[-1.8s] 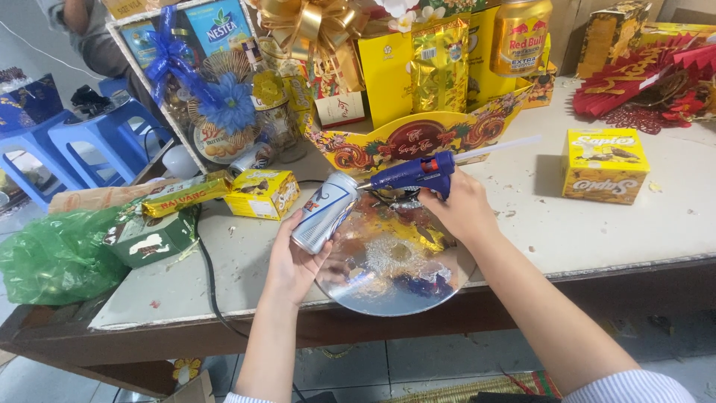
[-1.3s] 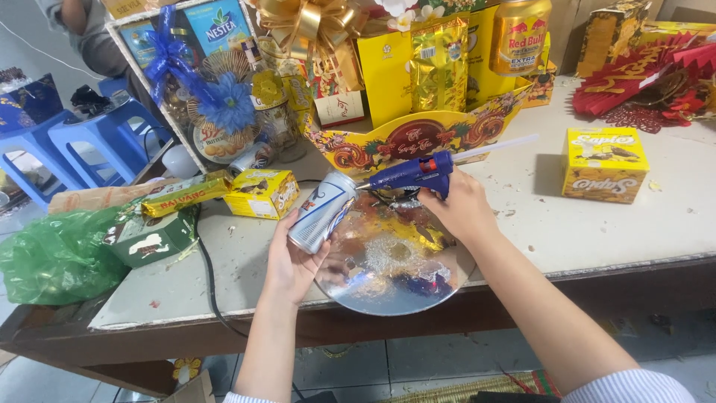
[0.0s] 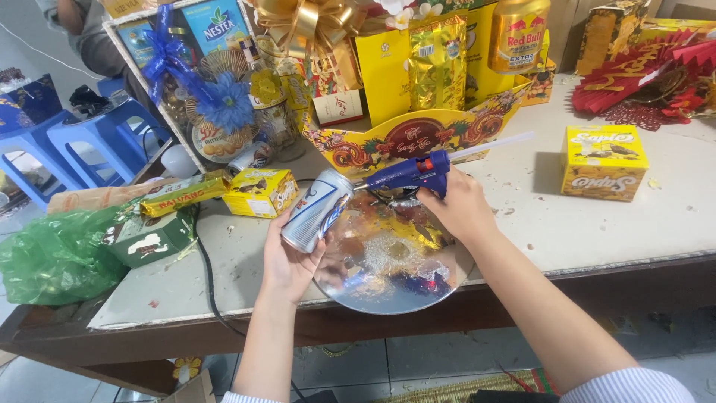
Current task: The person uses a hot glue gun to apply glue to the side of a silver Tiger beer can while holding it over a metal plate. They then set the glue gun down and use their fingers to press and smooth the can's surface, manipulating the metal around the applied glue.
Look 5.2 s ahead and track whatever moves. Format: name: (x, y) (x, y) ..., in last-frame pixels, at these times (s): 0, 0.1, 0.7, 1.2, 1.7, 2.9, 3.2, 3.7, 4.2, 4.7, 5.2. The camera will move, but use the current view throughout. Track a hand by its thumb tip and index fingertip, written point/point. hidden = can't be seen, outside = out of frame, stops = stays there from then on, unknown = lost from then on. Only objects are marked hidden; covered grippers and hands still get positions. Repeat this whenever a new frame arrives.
silver Tiger beer can: (317, 212) (316, 211) (315, 211) (315, 211) (322, 210) (328, 210) (329, 210) stops
left hand: (288, 208)/(309, 215) (287, 208)/(310, 215) (286, 208)/(310, 215) (282, 210)/(308, 216) (295, 207)/(315, 212) (315, 218)/(312, 211) (318, 219)/(313, 207) (322, 222)/(317, 206) (325, 221)/(318, 201) (328, 226)/(318, 203) (330, 228)/(319, 201)

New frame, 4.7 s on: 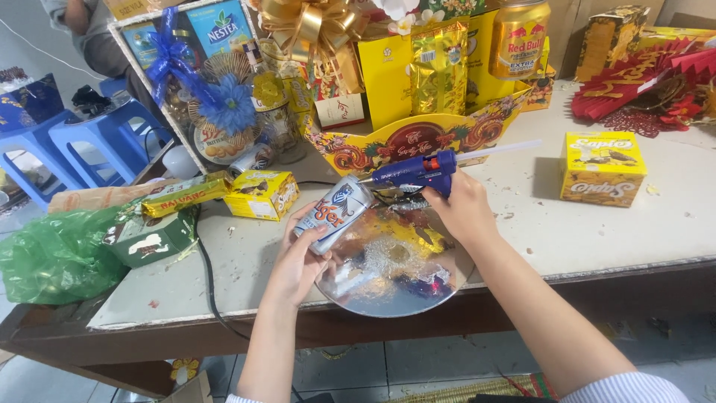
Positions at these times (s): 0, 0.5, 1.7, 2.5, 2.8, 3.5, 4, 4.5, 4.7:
left hand: (329, 228)/(319, 205) (331, 230)/(320, 203) (342, 239)/(320, 204) (346, 245)/(322, 205) (348, 247)/(324, 206) (348, 249)/(325, 208) (346, 243)/(320, 206) (311, 212)/(318, 209) (303, 211)/(320, 218)
right hand: (432, 188)/(438, 180) (431, 190)/(437, 180) (429, 188)/(438, 178) (431, 188)/(439, 175) (431, 188)/(438, 175) (424, 185)/(438, 177) (417, 184)/(438, 175) stops

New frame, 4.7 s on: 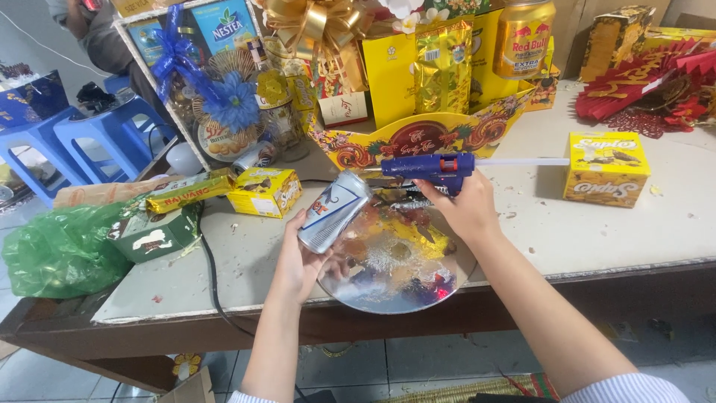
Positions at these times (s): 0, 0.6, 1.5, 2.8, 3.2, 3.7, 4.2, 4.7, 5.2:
left hand: (306, 208)/(323, 216) (294, 209)/(309, 201) (325, 208)/(333, 218) (336, 227)/(324, 214) (335, 225)/(325, 216) (333, 224)/(323, 214) (330, 222)/(323, 215) (326, 217)/(321, 218) (322, 212)/(324, 223)

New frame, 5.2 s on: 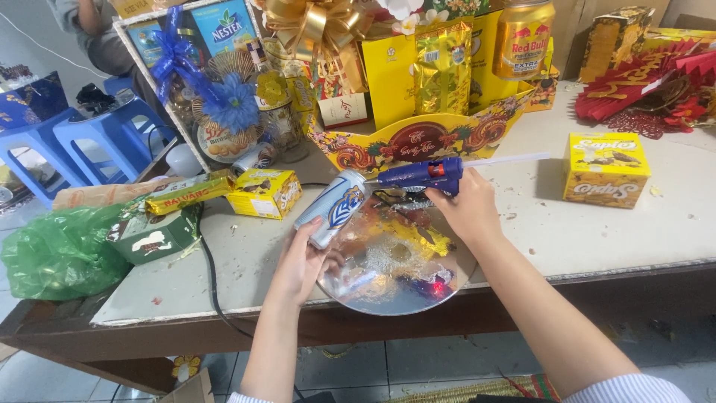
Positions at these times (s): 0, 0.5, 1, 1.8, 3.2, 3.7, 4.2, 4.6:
left hand: (322, 213)/(324, 224) (323, 215)/(323, 224) (318, 216)/(315, 201) (333, 217)/(318, 218) (310, 206)/(330, 230) (303, 206)/(345, 222) (298, 211)/(330, 219) (294, 209)/(326, 219)

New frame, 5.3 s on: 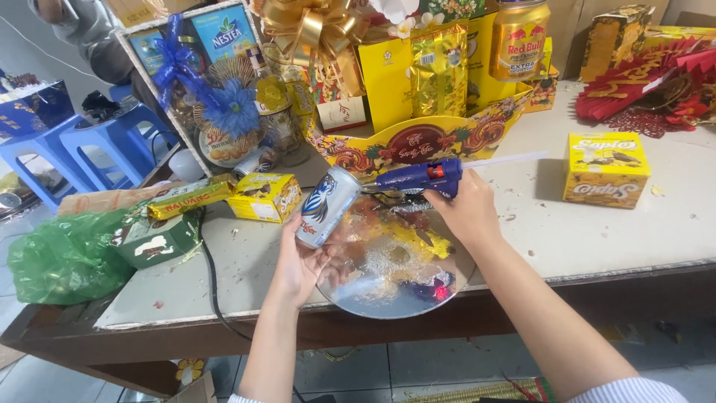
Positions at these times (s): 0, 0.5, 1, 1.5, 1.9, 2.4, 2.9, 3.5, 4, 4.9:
left hand: (295, 214)/(325, 226) (316, 216)/(329, 223) (322, 219)/(318, 218) (320, 218)/(318, 218) (318, 218)/(316, 219) (316, 217)/(316, 221) (309, 211)/(324, 227) (302, 210)/(335, 231) (288, 212)/(325, 223) (289, 220)/(312, 217)

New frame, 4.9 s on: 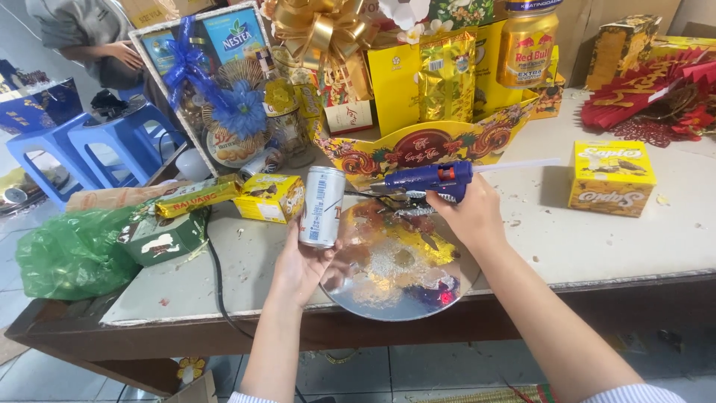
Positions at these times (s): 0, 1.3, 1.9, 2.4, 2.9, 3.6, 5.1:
silver Tiger beer can: (322, 207) (339, 210) (339, 210) (343, 211) (343, 212) (341, 211) (336, 211)
left hand: (295, 221)/(318, 219) (352, 232)/(323, 205) (351, 230)/(323, 205) (356, 233)/(326, 205) (355, 234)/(327, 207) (354, 232)/(326, 207) (337, 222)/(317, 216)

